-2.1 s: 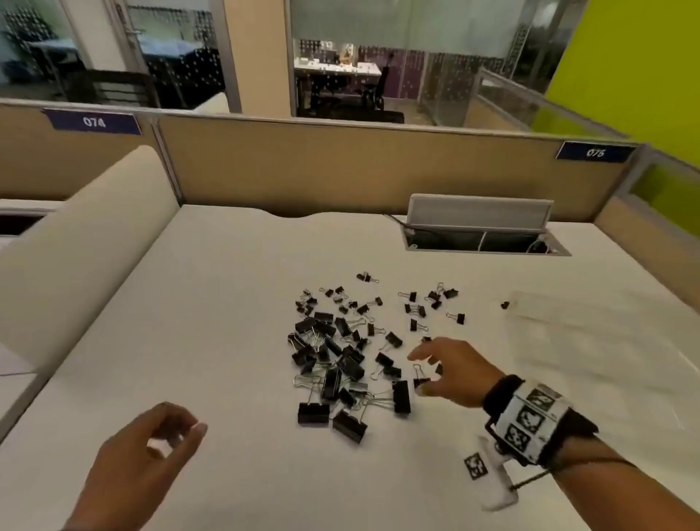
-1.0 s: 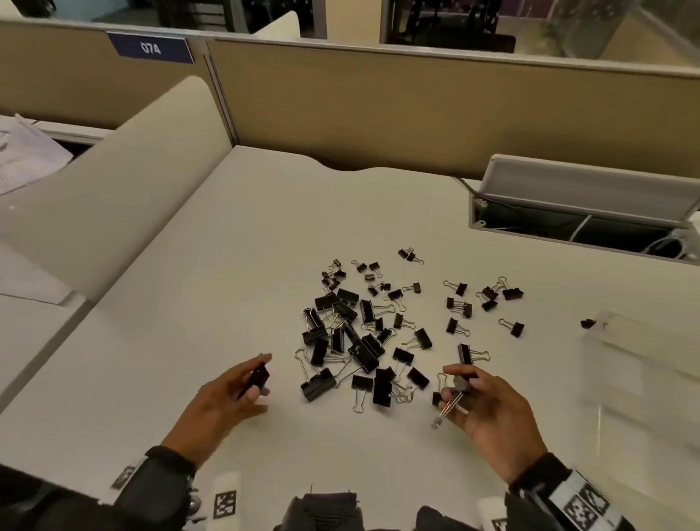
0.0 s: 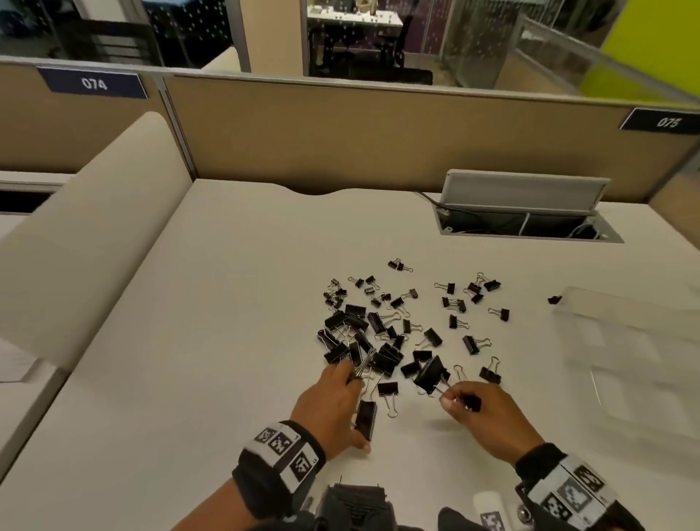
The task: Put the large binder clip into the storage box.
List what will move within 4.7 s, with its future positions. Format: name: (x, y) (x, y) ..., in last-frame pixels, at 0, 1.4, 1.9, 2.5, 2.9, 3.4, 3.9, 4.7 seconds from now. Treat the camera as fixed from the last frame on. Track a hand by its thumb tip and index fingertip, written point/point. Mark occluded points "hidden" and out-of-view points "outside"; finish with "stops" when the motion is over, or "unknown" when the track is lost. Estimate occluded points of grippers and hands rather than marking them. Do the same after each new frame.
large black binder clip: hidden (599, 348) (610, 344) (620, 373) (599, 363) (617, 378) (606, 379) (606, 379)
large black binder clip: (430, 374) (608, 368) (604, 381) (623, 403) (636, 418) stops
large black binder clip: (365, 417) (638, 355) (660, 349) (664, 383) (650, 380) (647, 405) hidden hidden
left hand: (375, 438)/(364, 374) (665, 366)/(608, 353) (682, 352)/(623, 351) (664, 392)/(634, 363) (619, 374)/(638, 369) (649, 384)/(641, 385) (413, 348)/(410, 346) (328, 354)/(333, 324)
right hand: (442, 400)/(440, 405) (617, 385)/(623, 390) (617, 394)/(610, 369) (665, 398)/(651, 356) (666, 392)/(646, 356) (674, 393)/(662, 360) (528, 362)/(518, 345) (387, 364)/(382, 336)

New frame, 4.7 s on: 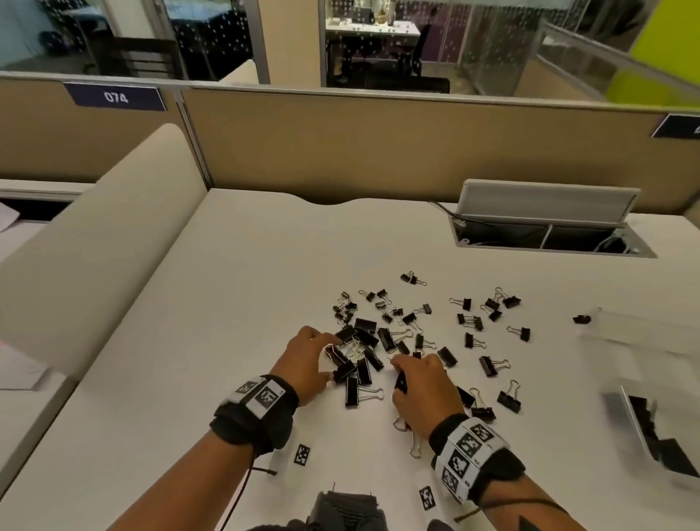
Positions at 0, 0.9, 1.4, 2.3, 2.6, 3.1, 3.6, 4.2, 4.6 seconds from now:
large black binder clip: (402, 382) (530, 386) outside (661, 434) (678, 424) stops
bunch of large black binder clips: hidden hidden hidden hidden hidden hidden hidden (344, 390) (323, 366)
left hand: (334, 373)/(341, 340) (373, 395)/(358, 359) (388, 377)/(396, 377) (421, 390)/(423, 383) (414, 387)/(416, 379) (345, 391)/(344, 377) (324, 401)/(325, 369) (353, 410)/(359, 376) (336, 363)/(315, 353)
right hand: (397, 385)/(392, 355) (506, 389)/(506, 371) (692, 445)/(680, 419) (651, 434)/(630, 420) (673, 403)/(656, 393) (463, 402)/(452, 378) (407, 400)/(372, 372) (455, 374)/(442, 354) (410, 372)/(407, 346)

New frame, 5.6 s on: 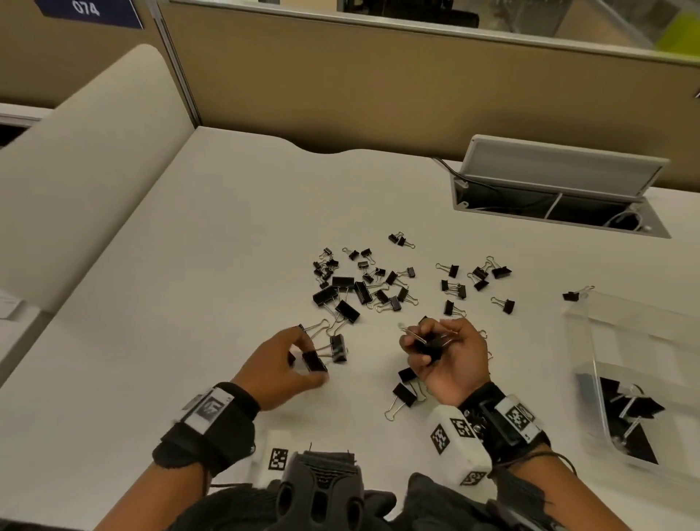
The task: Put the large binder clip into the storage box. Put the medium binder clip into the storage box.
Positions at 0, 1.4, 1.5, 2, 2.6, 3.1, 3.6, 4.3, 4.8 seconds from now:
bunch of large black binder clips: (308, 359) (296, 331) (315, 331) (550, 375) outside outside hidden hidden hidden
bunch of large black binder clips: (431, 345) (436, 373) (462, 384) (654, 441) (699, 432) outside outside (696, 442) (696, 442)
left hand: (327, 372)/(313, 354) (318, 315)/(321, 321) (336, 311)/(344, 319) (602, 370)/(582, 351) outside outside (620, 365)/(612, 362) (344, 366)/(336, 339) (367, 365)/(363, 325)
right hand: (437, 321)/(425, 333) (432, 345)/(406, 350) (464, 356)/(428, 353) outside/(631, 394) outside outside (694, 420)/(670, 392) (438, 386)/(434, 361) (478, 384)/(484, 343)

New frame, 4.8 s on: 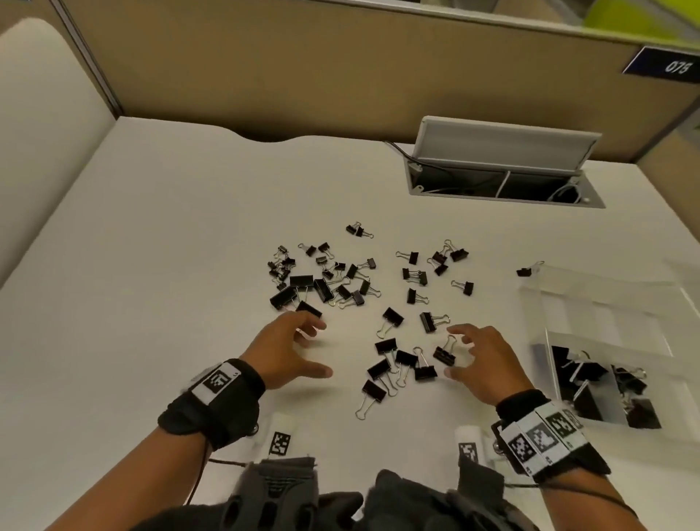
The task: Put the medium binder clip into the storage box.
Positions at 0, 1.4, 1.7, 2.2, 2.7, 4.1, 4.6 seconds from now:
bunch of medium black binder clips: hidden (371, 348) (352, 356) (350, 374) (348, 390) (412, 345) (501, 314)
bunch of medium black binder clips: hidden (397, 361) (422, 368) (445, 467) (453, 438) hidden (616, 339)
left hand: (334, 369)/(326, 327) (376, 364)/(387, 341) (354, 364)/(360, 346) (357, 411)/(359, 372) (360, 402)/(350, 381) (427, 313)/(432, 333) (515, 288)/(517, 301)
right hand: (445, 371)/(448, 329) (378, 375)/(375, 340) (400, 368)/(394, 350) (444, 488)/(433, 438) (436, 423)/(439, 413) (466, 409)/(461, 387) (602, 318)/(605, 318)

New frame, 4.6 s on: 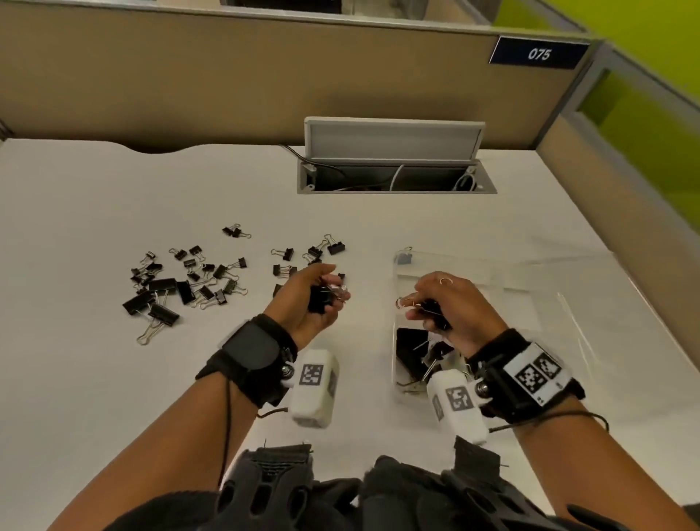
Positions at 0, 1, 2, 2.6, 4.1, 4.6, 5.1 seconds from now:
bunch of medium black binder clips: (433, 312) (412, 294) stops
medium black binder clip: hidden hidden (266, 310) (406, 287) hidden hidden hidden
handful of black binder clips: hidden hidden hidden hidden (149, 332) (111, 336) (216, 342)
handful of black binder clips: hidden hidden hidden hidden (188, 324) (266, 346) (306, 379)
left hand: (335, 270)/(335, 283) (338, 269)/(343, 267) (283, 308)/(275, 305) (407, 292)/(403, 278) (157, 339)/(152, 337) (130, 312)/(121, 332) (234, 350)/(214, 334)
right hand: (417, 293)/(417, 292) (401, 270)/(416, 245) (388, 268)/(397, 254) (419, 298)/(420, 276) (166, 339)/(173, 320) (261, 325)/(267, 333) (299, 334)/(301, 363)

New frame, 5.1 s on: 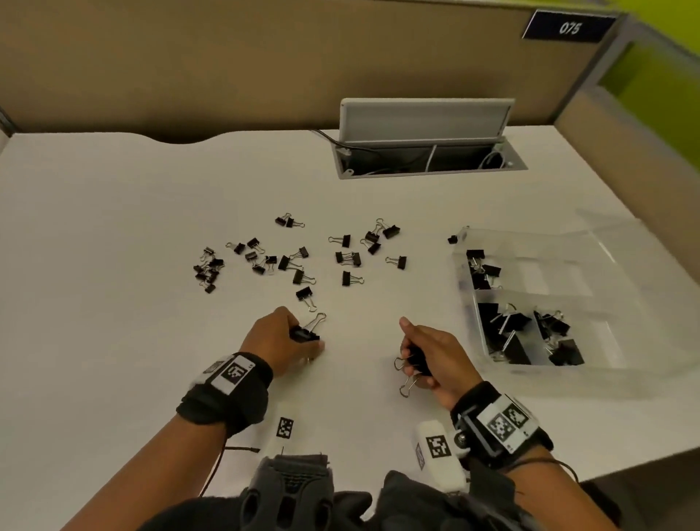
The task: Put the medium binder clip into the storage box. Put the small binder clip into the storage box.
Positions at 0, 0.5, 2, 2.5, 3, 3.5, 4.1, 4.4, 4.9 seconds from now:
handful of black binder clips: (303, 333) (422, 300) hidden hidden hidden hidden hidden hidden hidden
handful of black binder clips: (417, 360) (550, 346) hidden hidden hidden hidden hidden hidden hidden
bunch of small black binder clips: (208, 269) (208, 269) (208, 269) (212, 268) (209, 306) (205, 326) (211, 353) (200, 363) (221, 356)
left hand: (324, 339)/(297, 326) (463, 276)/(440, 288) (198, 279)/(183, 269) (226, 284)/(205, 238) (221, 312)/(220, 282) (214, 331)/(192, 283) (199, 383)/(195, 332) (199, 371)/(200, 350) (224, 361)/(222, 349)
right hand: (401, 318)/(407, 346) (543, 320)/(536, 327) (445, 254)/(442, 246) (256, 294)/(250, 282) (230, 296)/(221, 269) (220, 323)/(206, 304) (218, 373)/(210, 317) (218, 366)/(207, 354) (220, 360)/(218, 347)

